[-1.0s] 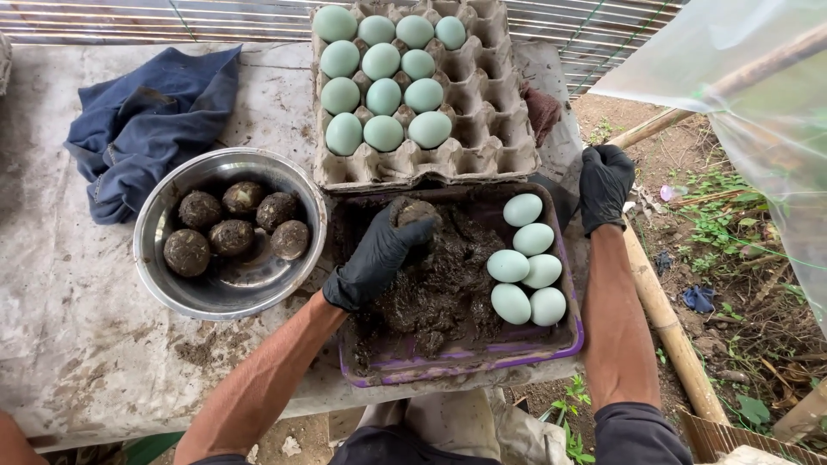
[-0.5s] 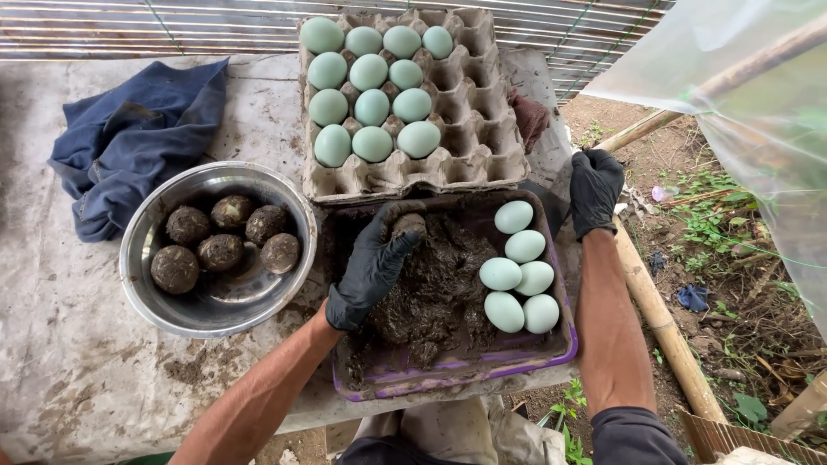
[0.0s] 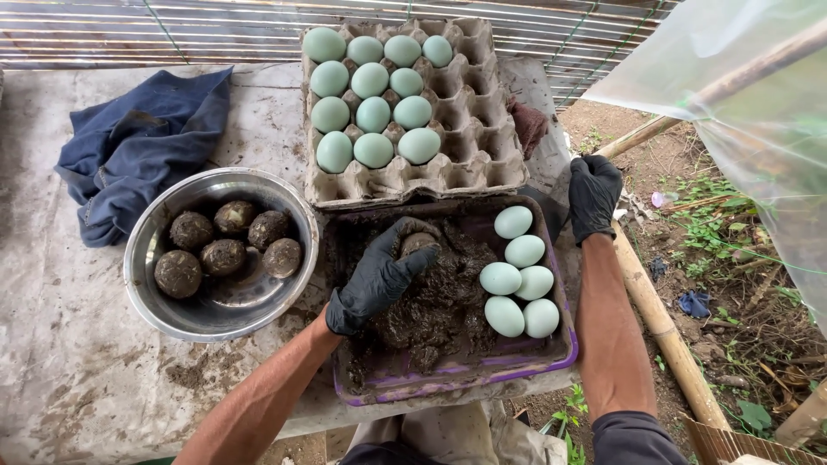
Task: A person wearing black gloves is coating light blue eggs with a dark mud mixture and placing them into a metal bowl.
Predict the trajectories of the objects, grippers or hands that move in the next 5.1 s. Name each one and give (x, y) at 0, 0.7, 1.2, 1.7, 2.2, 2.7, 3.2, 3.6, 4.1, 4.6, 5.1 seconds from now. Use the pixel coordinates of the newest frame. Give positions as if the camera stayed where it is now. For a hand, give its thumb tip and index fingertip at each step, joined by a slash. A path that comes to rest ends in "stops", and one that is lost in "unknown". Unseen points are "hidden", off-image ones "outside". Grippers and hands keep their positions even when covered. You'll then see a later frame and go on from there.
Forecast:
mud-coated egg: (419, 247) (427, 249) (419, 254) (431, 259) (417, 259) (430, 251) (412, 253) (424, 248) (409, 254) (418, 248) (414, 270)
left hand: (428, 250)/(415, 207) (421, 236)/(446, 234) (439, 265)/(442, 243) (447, 277)/(448, 223) (434, 268)/(441, 248) (444, 257)/(448, 222) (434, 244)/(441, 229) (432, 227)/(450, 220) (421, 252)/(435, 241) (433, 265)/(421, 205) (430, 249)/(442, 249)

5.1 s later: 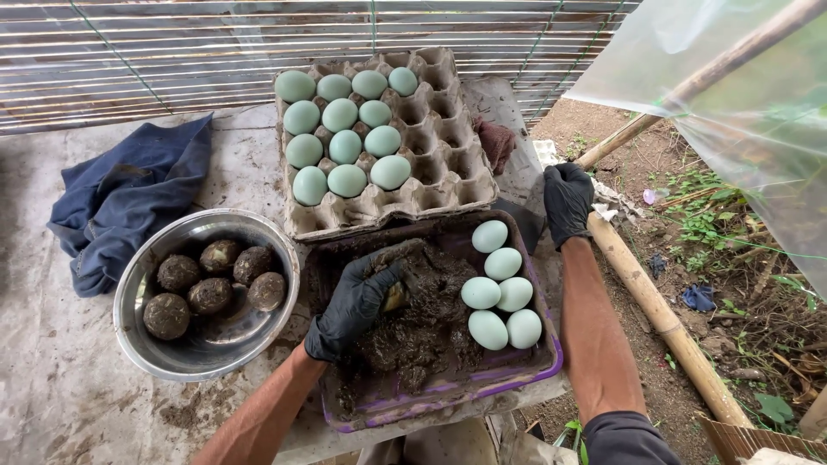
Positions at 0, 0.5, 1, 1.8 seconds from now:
mud-coated egg: (390, 292) (404, 277) (390, 279) (397, 255)
left hand: (405, 270)/(417, 269) (424, 302)/(423, 259) (412, 282)/(420, 275) (405, 288)/(398, 229)

